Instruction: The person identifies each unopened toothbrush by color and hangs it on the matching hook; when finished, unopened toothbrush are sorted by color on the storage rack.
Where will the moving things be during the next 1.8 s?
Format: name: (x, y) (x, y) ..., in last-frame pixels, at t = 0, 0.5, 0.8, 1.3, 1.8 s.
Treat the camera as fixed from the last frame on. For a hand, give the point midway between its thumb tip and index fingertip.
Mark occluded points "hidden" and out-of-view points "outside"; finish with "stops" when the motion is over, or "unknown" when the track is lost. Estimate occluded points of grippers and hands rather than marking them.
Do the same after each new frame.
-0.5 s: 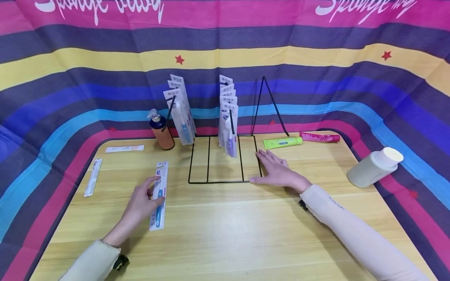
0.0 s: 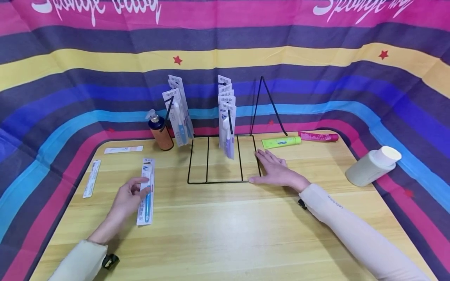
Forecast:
packaged blue toothbrush: (146, 191) (144, 167) (149, 162) (167, 161) (175, 141)
left hand: (144, 185) (137, 168) (143, 172) (159, 173) (168, 153)

